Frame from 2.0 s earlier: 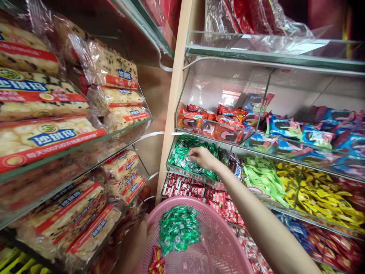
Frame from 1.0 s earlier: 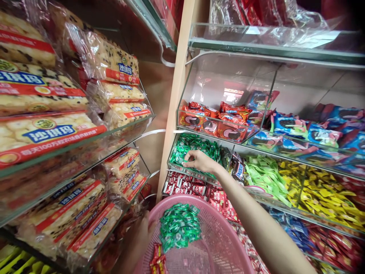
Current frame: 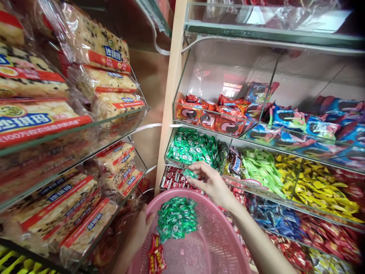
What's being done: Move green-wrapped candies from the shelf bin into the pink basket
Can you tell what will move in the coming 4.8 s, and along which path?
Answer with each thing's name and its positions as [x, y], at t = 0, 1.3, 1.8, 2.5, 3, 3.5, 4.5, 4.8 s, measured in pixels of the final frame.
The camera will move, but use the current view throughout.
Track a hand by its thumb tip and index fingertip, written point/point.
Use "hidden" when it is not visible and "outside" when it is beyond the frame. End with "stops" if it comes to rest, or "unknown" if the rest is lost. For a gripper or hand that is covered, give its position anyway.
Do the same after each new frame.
green-wrapped candy: [190, 174] [195, 207] [196, 208] [197, 209] [196, 209] stops
right hand: [189, 178]/[189, 170] [205, 216]/[193, 198] unknown

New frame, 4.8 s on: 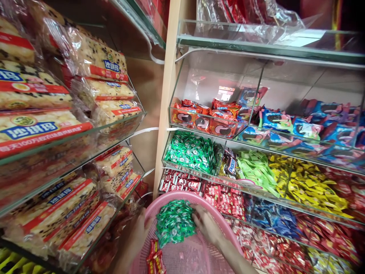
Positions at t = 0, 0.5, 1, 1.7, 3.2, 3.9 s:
green-wrapped candy: hidden hidden hidden hidden [179, 161] [186, 155]
right hand: [194, 214]/[189, 208] [194, 217]/[185, 206] [196, 166]/[192, 165] [201, 157]/[197, 156] [180, 162]/[178, 160] [187, 160]/[183, 154]

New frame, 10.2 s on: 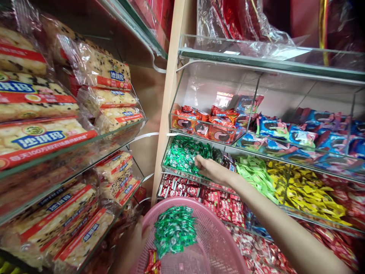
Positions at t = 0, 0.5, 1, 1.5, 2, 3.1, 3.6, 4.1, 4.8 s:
pink plastic basket: [188, 247] [188, 248] [189, 248] [188, 254] stops
green-wrapped candy: hidden hidden [197, 169] [197, 176] [207, 239] [200, 232] [200, 231] [199, 233] [198, 236]
right hand: [202, 172]/[196, 168] [196, 174]/[197, 176] [196, 173]/[194, 172] [198, 182]/[195, 171] [214, 242]/[203, 226] [203, 236]/[199, 230] [202, 236]/[195, 222] unknown

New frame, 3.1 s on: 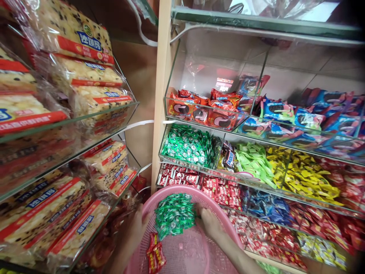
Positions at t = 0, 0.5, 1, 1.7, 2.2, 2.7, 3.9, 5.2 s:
right hand: [201, 219]/[197, 214] [200, 219]/[194, 207] unknown

